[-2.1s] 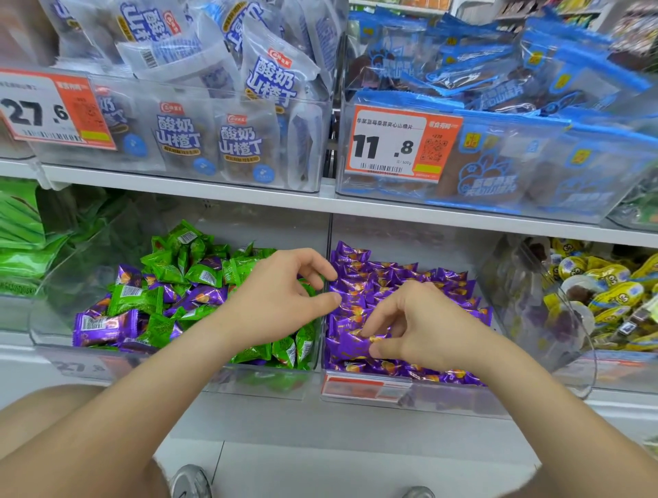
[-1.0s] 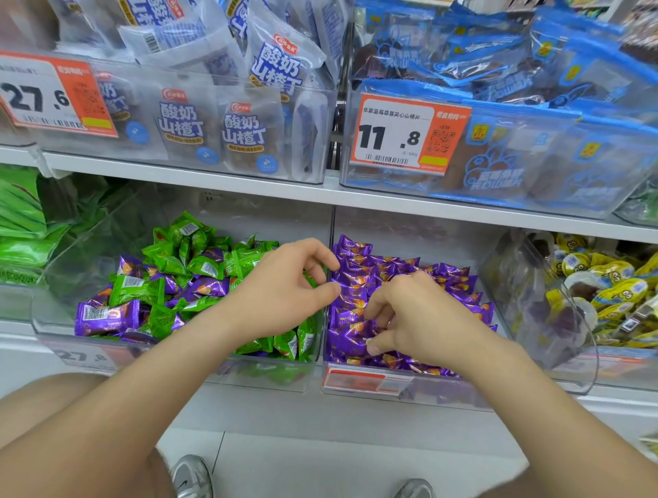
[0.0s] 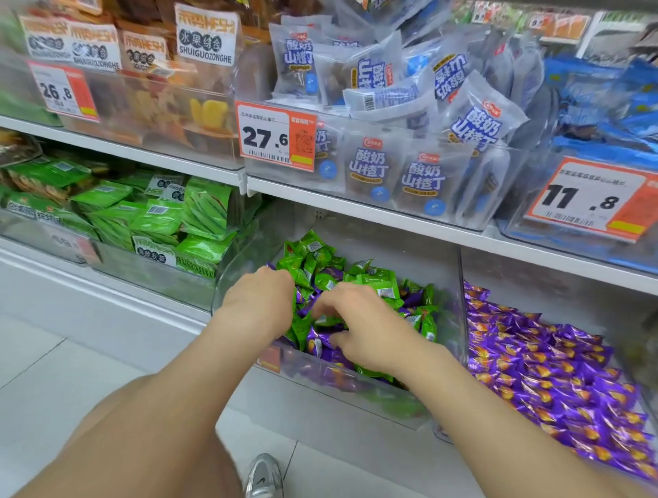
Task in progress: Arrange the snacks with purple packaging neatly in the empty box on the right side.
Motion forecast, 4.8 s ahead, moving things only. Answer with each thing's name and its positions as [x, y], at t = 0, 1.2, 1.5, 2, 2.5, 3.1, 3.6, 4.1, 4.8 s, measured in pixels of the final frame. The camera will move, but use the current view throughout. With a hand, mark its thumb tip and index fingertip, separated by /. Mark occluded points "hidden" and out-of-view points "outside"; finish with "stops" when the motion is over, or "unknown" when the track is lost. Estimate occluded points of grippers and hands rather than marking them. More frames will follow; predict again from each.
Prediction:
purple wrapped candy: [327, 320] [455, 308] [514, 353] [505, 391] [498, 398] [487, 399] [492, 407] [487, 407] [483, 406]
purple wrapped candy: hidden [452, 306] [484, 306] [506, 321] [507, 323] [508, 327] [509, 327] [507, 328] [512, 325]
left hand: [265, 301]/[273, 291] [444, 302]/[441, 282] [458, 309]/[466, 290] [483, 320]/[494, 295] [483, 321]/[497, 295] [482, 323]/[497, 298] [482, 323]/[497, 298] [485, 325]/[498, 299] [492, 326]/[492, 304]
right hand: [335, 337]/[311, 315] [451, 307]/[461, 304] [507, 349]/[504, 332] [492, 413]/[484, 382] [500, 414]/[498, 384] [490, 411]/[522, 418] [503, 418]/[498, 403] [511, 410]/[523, 415] [496, 369]/[510, 385]

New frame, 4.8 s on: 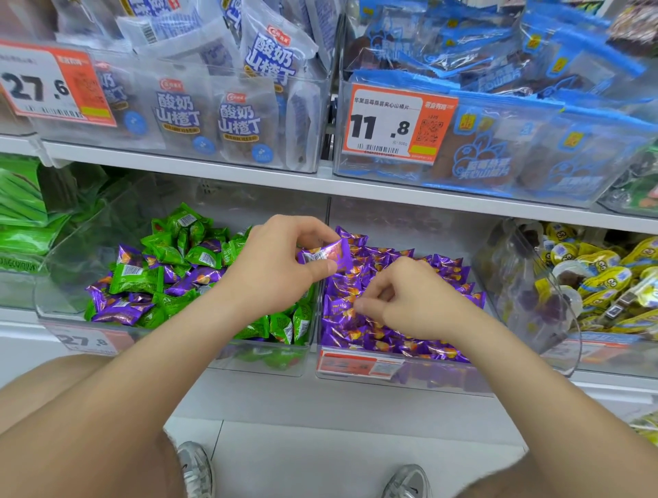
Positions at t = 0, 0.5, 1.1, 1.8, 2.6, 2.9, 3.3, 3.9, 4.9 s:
purple wrapped candy: [327, 255] [360, 254] [383, 255] [386, 244] [380, 247] hidden hidden hidden hidden
purple wrapped candy: [196, 279] [196, 279] [196, 279] [196, 279] [196, 279] [196, 279] [196, 279] [200, 276] [302, 235]
purple wrapped candy: [130, 256] [130, 256] [130, 256] [130, 256] [130, 256] [130, 256] hidden hidden [255, 239]
left hand: [339, 264]/[338, 243] [347, 259]/[347, 245] [346, 258]/[350, 233] [342, 243]/[344, 226] [335, 237]/[326, 233] [276, 254]/[266, 254] [127, 283]/[121, 262] [149, 260]/[160, 255] [260, 253]/[254, 217]
right hand: [355, 303]/[368, 314] [364, 255]/[354, 258] [378, 257]/[371, 249] [389, 244]/[392, 241] [392, 248]/[389, 231] [328, 254]/[322, 251] [213, 272]/[198, 270] [209, 282]/[208, 263] [302, 224]/[292, 221]

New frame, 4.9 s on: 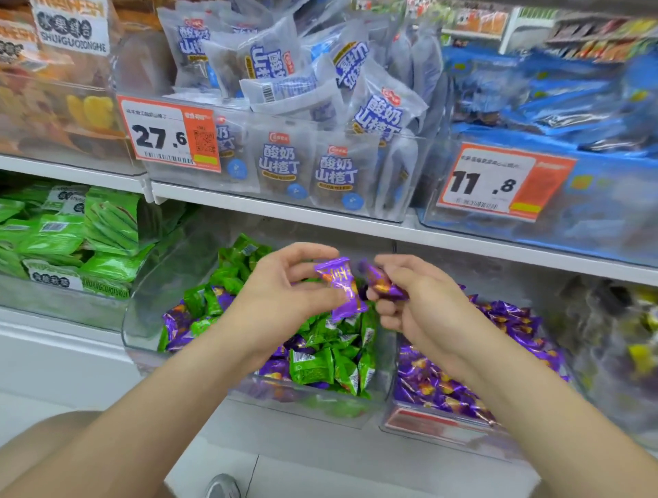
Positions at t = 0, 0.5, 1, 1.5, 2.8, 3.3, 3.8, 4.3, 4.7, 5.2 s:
purple wrapped candy: [380, 281] [451, 287] [442, 290] hidden hidden hidden hidden hidden hidden hidden
purple wrapped candy: [340, 286] [398, 288] [409, 292] [429, 289] [451, 301] hidden hidden hidden hidden hidden
left hand: [344, 300]/[336, 262] [408, 299]/[397, 269] [419, 296]/[405, 269] [430, 307]/[417, 274] [413, 304]/[421, 295] [379, 298]/[385, 302] [245, 352]/[230, 295] [264, 325]/[234, 318] [254, 323]/[259, 306] [257, 324]/[258, 304]
right hand: [381, 271]/[370, 267] [445, 291]/[452, 289] [458, 304]/[449, 287] [441, 277]/[432, 279] [456, 302]/[454, 291] [387, 294]/[381, 298] [309, 332]/[306, 310] [298, 296]/[289, 279] [262, 348]/[289, 338] [283, 295]/[295, 312]

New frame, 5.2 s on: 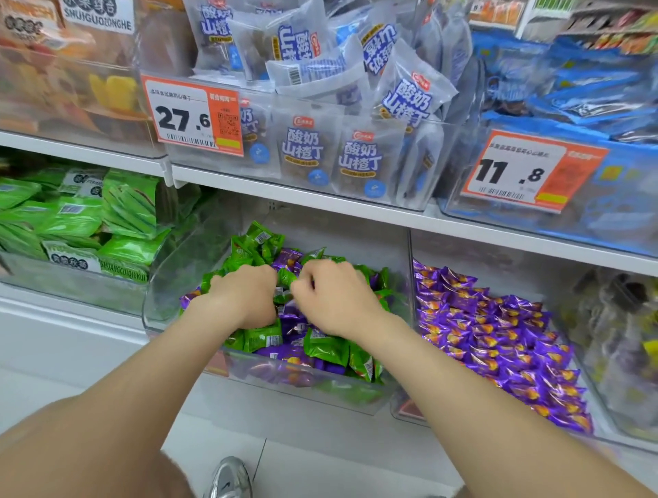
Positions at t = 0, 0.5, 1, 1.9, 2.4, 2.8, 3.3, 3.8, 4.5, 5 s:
purple wrapped candy: hidden [329, 273] [343, 272] [479, 294] [465, 307] hidden hidden hidden hidden hidden
purple wrapped candy: hidden hidden [318, 269] [428, 281] [437, 285] [457, 290] [469, 313] [465, 314] hidden hidden
purple wrapped candy: hidden hidden hidden hidden hidden hidden hidden hidden [309, 352] [299, 336]
left hand: [270, 311]/[270, 292] [281, 308]/[274, 305] [306, 253]/[317, 266] [418, 268]/[416, 268] [428, 269]/[429, 269] [453, 276]/[444, 273] [423, 291]/[432, 277] [414, 275]/[424, 276] [295, 359]/[293, 346] [285, 346]/[282, 330]
right hand: [299, 282]/[310, 300] [325, 267]/[330, 265] [354, 238]/[340, 257] [483, 280]/[491, 307] [464, 305]/[460, 294] [480, 267]/[467, 282] [472, 314]/[476, 305] [472, 292]/[471, 294] [325, 339]/[315, 314] [342, 341]/[314, 327]

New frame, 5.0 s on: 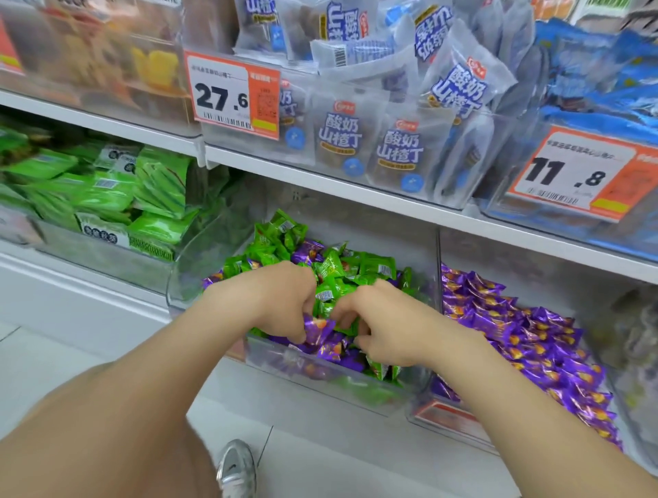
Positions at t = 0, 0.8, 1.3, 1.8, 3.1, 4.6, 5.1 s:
purple wrapped candy: hidden [365, 277] [423, 271] [501, 328] hidden hidden hidden
purple wrapped candy: [318, 329] [335, 263] [391, 267] [470, 296] [495, 317] hidden hidden
left hand: [304, 337]/[301, 321] [340, 280]/[344, 280] [412, 274]/[408, 264] [482, 298]/[481, 289] [509, 325]/[497, 306] [404, 291]/[404, 299] [306, 359]/[313, 323]
right hand: [361, 338]/[333, 321] [353, 274]/[357, 267] [427, 278]/[428, 272] [505, 330]/[509, 320] [521, 298]/[494, 295] [485, 310]/[457, 315] [367, 364]/[342, 355]

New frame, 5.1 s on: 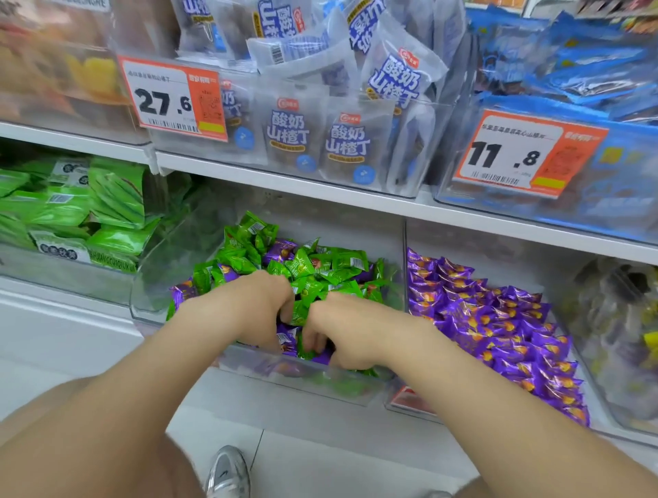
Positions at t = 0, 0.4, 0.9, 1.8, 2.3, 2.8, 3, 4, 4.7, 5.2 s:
purple wrapped candy: [323, 355] [319, 330] [371, 268] [468, 333] [456, 334] [454, 341] [454, 341] hidden hidden hidden
purple wrapped candy: [288, 340] [286, 340] [342, 264] [427, 279] [438, 285] [437, 286] [437, 287] [463, 350] hidden hidden
left hand: [279, 358]/[286, 322] [279, 325]/[279, 324] [349, 277]/[356, 268] [445, 276]/[440, 279] [456, 281]/[452, 281] [455, 284]/[451, 281] [453, 285]/[452, 281] [441, 309]/[456, 301] [405, 285]/[411, 271] [213, 308]/[208, 285]
right hand: [340, 357]/[315, 350] [331, 304]/[303, 308] [387, 262]/[365, 233] [472, 341]/[465, 321] [457, 335]/[451, 314] [482, 313]/[464, 317] [475, 314]/[448, 294] [463, 357]/[461, 338] [465, 309]/[434, 306] [278, 315]/[274, 299]

